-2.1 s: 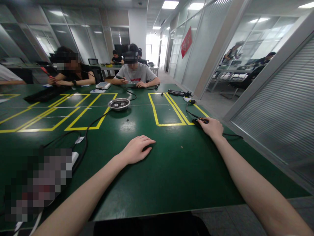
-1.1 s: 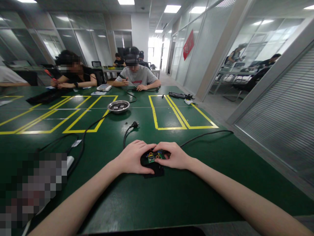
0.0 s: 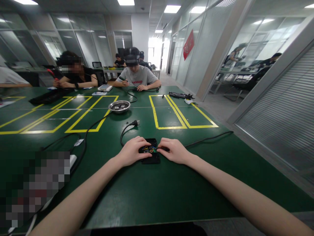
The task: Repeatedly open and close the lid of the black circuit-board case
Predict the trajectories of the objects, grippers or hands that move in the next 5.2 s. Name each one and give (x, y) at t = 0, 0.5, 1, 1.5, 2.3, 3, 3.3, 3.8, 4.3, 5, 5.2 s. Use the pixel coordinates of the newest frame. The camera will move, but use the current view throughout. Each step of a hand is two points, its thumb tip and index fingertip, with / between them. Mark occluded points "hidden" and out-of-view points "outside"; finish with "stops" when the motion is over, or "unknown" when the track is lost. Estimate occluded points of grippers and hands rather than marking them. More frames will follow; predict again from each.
black plastic case lid: (151, 142) (151, 142) (151, 142) (151, 142) (151, 142) (151, 142) (149, 141) (150, 143) (151, 145) (152, 148) (153, 149)
left hand: (152, 155)/(152, 147) (147, 143)/(144, 144) (143, 139)/(137, 149) (144, 140)/(133, 151) (145, 146)/(139, 156) (145, 143)/(138, 152) (145, 140)/(139, 148) (144, 140)/(142, 142) (146, 137)/(143, 147) (152, 146)/(150, 146) (154, 156)/(152, 148)
right hand: (157, 150)/(158, 152) (157, 149)/(158, 150) (157, 146)/(158, 148) (158, 150)/(157, 152) (158, 152)/(160, 157) (157, 147)/(159, 150) (157, 145)/(159, 144) (155, 144)/(156, 142) (156, 146)/(155, 144) (162, 148)/(157, 149) (163, 149)/(156, 148)

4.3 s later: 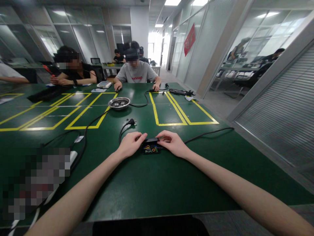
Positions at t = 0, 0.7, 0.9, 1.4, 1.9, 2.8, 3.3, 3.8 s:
left hand: (146, 134)/(143, 144) (152, 143)/(150, 142) (154, 153)/(152, 144) (151, 157)/(152, 146) (149, 153)/(148, 148) (151, 153)/(152, 147) (153, 151)/(149, 150) (155, 154)/(148, 150)
right hand: (156, 143)/(155, 140) (162, 145)/(158, 145) (163, 145)/(156, 145) (159, 155)/(154, 147) (157, 155)/(153, 145) (152, 154)/(152, 147) stops

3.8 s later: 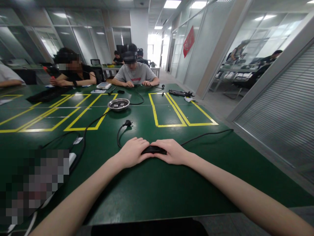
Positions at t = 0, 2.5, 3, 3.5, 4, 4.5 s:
black circuit-board case with power cord: (153, 151) (203, 123) (204, 122) (187, 132) (165, 144) (156, 155)
left hand: (154, 155)/(147, 152) (157, 159)/(155, 153) (157, 159)/(155, 152) (157, 159)/(155, 152) (156, 159)/(158, 144) (156, 168)/(155, 154)
right hand: (153, 156)/(149, 148) (209, 122)/(209, 119) (199, 122)/(203, 123) unknown

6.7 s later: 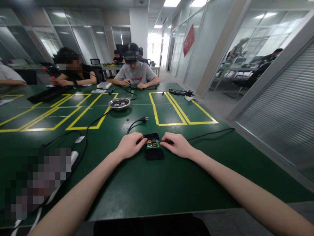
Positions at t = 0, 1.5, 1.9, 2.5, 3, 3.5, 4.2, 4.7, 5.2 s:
black circuit-board case with power cord: (153, 146) (155, 154) (156, 153) (155, 153) (156, 154) (156, 154) (154, 150) stops
left hand: (147, 138)/(142, 145) (147, 145)/(140, 153) (146, 145)/(139, 152) (146, 145)/(140, 153) (147, 144)/(139, 152) (147, 145)/(140, 153) (147, 142)/(141, 150) (145, 136)/(140, 142) (147, 137)/(143, 141)
right hand: (160, 143)/(164, 145) (161, 146)/(167, 152) (160, 147)/(166, 152) (161, 149)/(168, 155) (161, 148)/(168, 154) (160, 149)/(166, 154) (159, 143)/(161, 144) (160, 138)/(160, 137) (159, 140)/(158, 136)

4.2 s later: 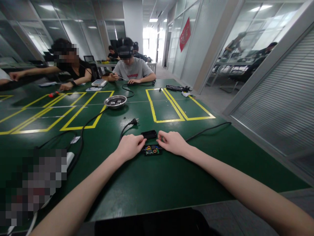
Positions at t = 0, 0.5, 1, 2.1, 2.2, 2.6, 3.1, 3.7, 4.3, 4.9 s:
black circuit-board case with power cord: (152, 151) (152, 151) (152, 151) (152, 151) (152, 151) (151, 147) (152, 146) (158, 145) (156, 147) (154, 147)
black plastic case lid: (149, 135) (150, 135) (151, 136) (150, 142) (150, 142) (150, 144) (151, 143) (157, 142) (156, 144) (154, 144)
left hand: (144, 140)/(139, 148) (142, 134)/(138, 140) (144, 135)/(141, 139) (145, 135)/(142, 139) (145, 136)/(143, 140) (146, 138)/(144, 141) (147, 138)/(145, 143) (152, 139)/(149, 142) (154, 152)/(155, 144) (157, 151)/(154, 147)
right hand: (157, 141)/(159, 142) (158, 135)/(158, 135) (157, 137)/(156, 133) (158, 145)/(155, 141) (158, 147)/(155, 141) (157, 148)/(154, 142) (157, 150)/(156, 145) stops

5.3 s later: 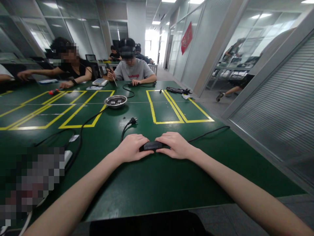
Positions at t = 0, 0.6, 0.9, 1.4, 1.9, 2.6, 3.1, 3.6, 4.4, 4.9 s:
black circuit-board case with power cord: (153, 147) (154, 146) (152, 148) (153, 148) (156, 146) (153, 146) (174, 118) (207, 114) (211, 108) (205, 112)
black plastic case lid: (153, 144) (154, 143) (152, 145) (153, 145) (156, 144) (153, 144) (174, 116) (207, 112) (211, 107) (205, 110)
left hand: (154, 152)/(148, 149) (152, 151)/(149, 148) (153, 152)/(152, 146) (154, 151)/(153, 142) (149, 145)/(156, 138) (152, 147)/(150, 143) (149, 143)/(154, 133) (150, 146)/(156, 140) stops
right hand: (155, 151)/(154, 145) (156, 150)/(154, 145) (156, 150)/(152, 145) (155, 150)/(152, 145) (156, 144)/(153, 145) (155, 154)/(147, 141) (172, 122)/(173, 113) (201, 114)/(206, 110) (206, 111)/(211, 104) (200, 115)/(207, 110)

